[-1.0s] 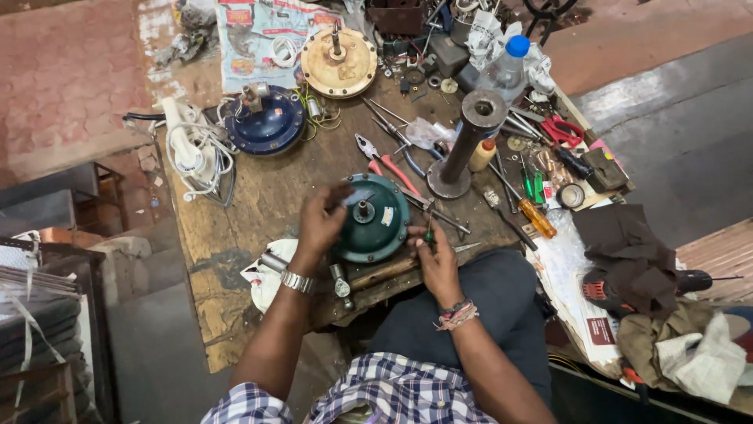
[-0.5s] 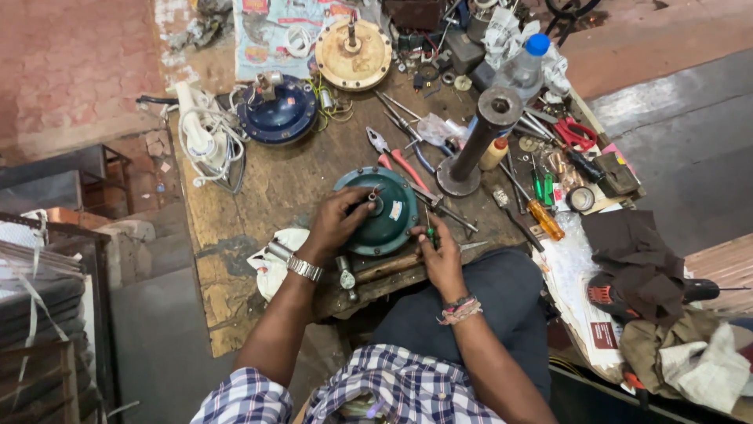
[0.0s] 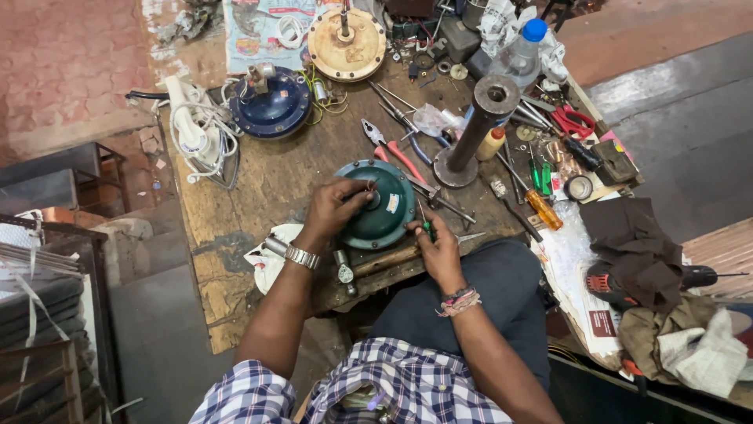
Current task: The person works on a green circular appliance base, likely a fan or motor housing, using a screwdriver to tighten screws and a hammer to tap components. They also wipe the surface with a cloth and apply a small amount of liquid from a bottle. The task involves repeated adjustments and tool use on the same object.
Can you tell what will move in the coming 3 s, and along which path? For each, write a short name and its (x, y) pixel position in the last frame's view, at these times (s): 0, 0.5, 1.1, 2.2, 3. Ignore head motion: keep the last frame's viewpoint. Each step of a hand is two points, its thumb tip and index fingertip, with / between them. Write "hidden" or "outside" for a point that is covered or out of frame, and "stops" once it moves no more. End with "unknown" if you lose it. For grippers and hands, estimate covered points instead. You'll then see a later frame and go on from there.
small green-handled screwdriver: (425, 223) (426, 222) (426, 223) (427, 213) (398, 187)
left hand: (368, 197)/(369, 185) (367, 198)/(366, 177) (372, 196)/(367, 187) (362, 171)/(360, 168) (363, 162)/(359, 168)
right hand: (418, 229)/(420, 209) (419, 228)/(421, 210) (418, 228)/(420, 211) (421, 222)/(428, 208) (395, 189)/(400, 180)

